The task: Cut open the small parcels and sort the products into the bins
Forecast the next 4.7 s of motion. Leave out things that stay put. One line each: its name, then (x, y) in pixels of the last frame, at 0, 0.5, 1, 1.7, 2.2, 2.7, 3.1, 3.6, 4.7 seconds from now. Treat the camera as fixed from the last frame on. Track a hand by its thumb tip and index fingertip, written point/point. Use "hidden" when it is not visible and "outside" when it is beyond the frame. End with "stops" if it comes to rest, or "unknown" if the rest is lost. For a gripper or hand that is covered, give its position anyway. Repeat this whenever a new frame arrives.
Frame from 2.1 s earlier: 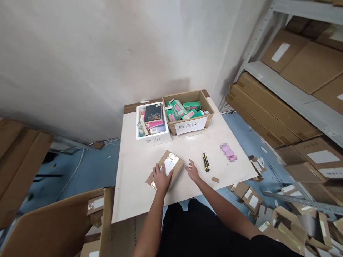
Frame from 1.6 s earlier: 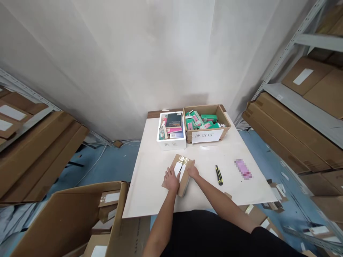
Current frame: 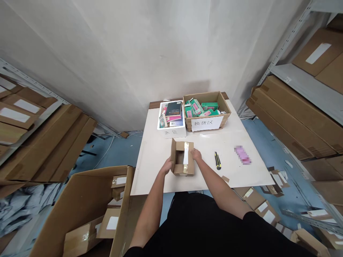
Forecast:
left hand: (175, 164)/(175, 156) (174, 163)/(171, 156) (176, 164)/(173, 156) (169, 163)/(165, 156) (184, 162)/(184, 166) (185, 181)/(184, 174) (185, 173)/(184, 173) stops

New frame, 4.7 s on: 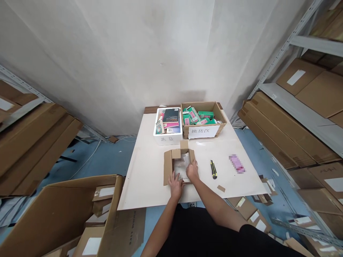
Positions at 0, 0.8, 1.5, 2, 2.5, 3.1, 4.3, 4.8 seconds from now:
small cardboard parcel with white label: (180, 166) (182, 165) (178, 163) (145, 166) (145, 169) stops
white book with illustrated cover: (181, 168) (182, 169) (179, 160) (185, 165) (187, 165) (187, 165) (193, 167) (193, 167)
translucent plastic wrapper: (181, 167) (182, 167) (178, 159) (186, 165) (187, 164) (187, 164) hidden (176, 163)
left hand: (184, 184)/(184, 183) (186, 184)/(185, 183) (181, 181)/(180, 182) (146, 185)/(148, 180) (186, 175)/(188, 168) (191, 168)/(193, 167) unknown
right hand: (188, 168)/(187, 166) (184, 168)/(185, 169) (185, 165)/(181, 157) (194, 168)/(195, 161) (197, 181)/(194, 170) (200, 185)/(197, 173) (203, 182)/(202, 172) (199, 185)/(195, 175)

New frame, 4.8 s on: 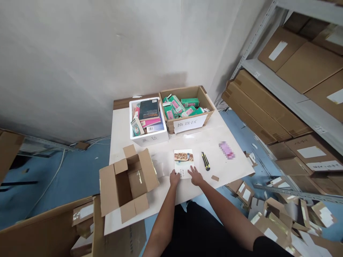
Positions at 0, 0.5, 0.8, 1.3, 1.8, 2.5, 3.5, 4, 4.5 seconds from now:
white book with illustrated cover: (184, 163) (186, 164) (186, 155) (176, 153) (177, 150) (178, 151) (169, 140) (166, 147) (155, 136)
left hand: (179, 174)/(177, 171) (182, 170)/(181, 168) (178, 165)/(177, 160) (164, 170)/(160, 156) (184, 168)/(175, 152) (173, 178)/(169, 155) (187, 161)/(175, 145) (157, 166)/(152, 152) (138, 145)/(134, 136)
right hand: (194, 180)/(187, 171) (190, 177)/(188, 166) (193, 164)/(193, 155) (196, 163)/(191, 148) (184, 168)/(179, 153) (198, 159)/(191, 146) (184, 167)/(180, 157) (187, 156)/(184, 145) (167, 142)/(167, 132)

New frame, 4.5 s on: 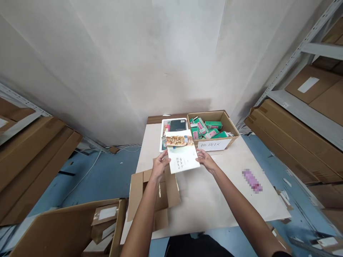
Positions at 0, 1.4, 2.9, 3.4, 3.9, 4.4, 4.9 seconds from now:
small cardboard parcel with white label: (154, 196) (154, 196) (218, 195) outside outside hidden hidden
white book with illustrated cover: (182, 151) (180, 132) stops
translucent plastic wrapper: hidden (203, 190) hidden (332, 256) outside hidden hidden
left hand: (171, 157)/(167, 148) (209, 214)/(211, 202) unknown
right hand: (195, 158)/(195, 150) (205, 197)/(204, 194) (220, 231)/(216, 221) outside outside outside (299, 236)/(300, 219)

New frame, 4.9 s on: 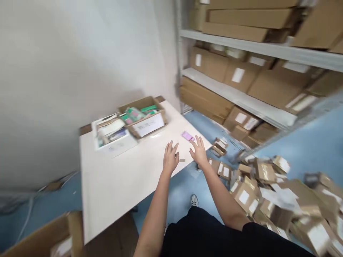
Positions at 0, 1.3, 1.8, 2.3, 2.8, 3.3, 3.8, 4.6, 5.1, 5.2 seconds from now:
taped cardboard parcel with white label: outside outside outside outside outside outside (108, 184) (118, 175) (125, 166) (124, 165)
left hand: (177, 154)/(178, 144) outside outside outside outside outside (95, 181)/(95, 181) (110, 173)/(104, 164) (120, 179)/(117, 172) (119, 175)/(114, 166)
right hand: (191, 150)/(189, 141) outside outside outside outside outside (118, 180)/(117, 170) (125, 168)/(128, 158) (143, 173)/(138, 163) (143, 168)/(139, 158)

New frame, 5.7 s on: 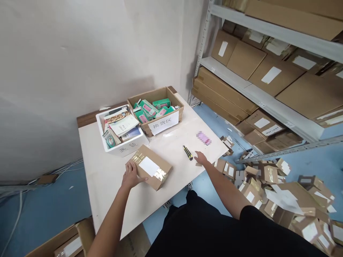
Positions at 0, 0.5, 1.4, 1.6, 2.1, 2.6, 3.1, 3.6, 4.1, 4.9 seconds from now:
yellow and black utility knife: (188, 153) (184, 153) (151, 158) (156, 162) (180, 177) (176, 160) (179, 163) (179, 165) (179, 162) (184, 166)
taped cardboard parcel with white label: (151, 167) (161, 168) (160, 170) (161, 170) (161, 168) (157, 168) (153, 174) stops
left hand: (146, 178)/(132, 163) (158, 181)/(144, 165) (161, 181)/(146, 164) (161, 180)/(147, 165) (162, 179)/(149, 163) (159, 179)/(149, 167) (162, 178)/(156, 168) stops
right hand: (195, 157)/(195, 152) (184, 156)/(185, 153) (149, 165)/(151, 157) (154, 169)/(156, 159) (184, 183)/(182, 179) (170, 167)/(176, 161) (176, 158)/(178, 161) (172, 162)/(176, 164) (173, 162)/(176, 164) (181, 165)/(182, 167)

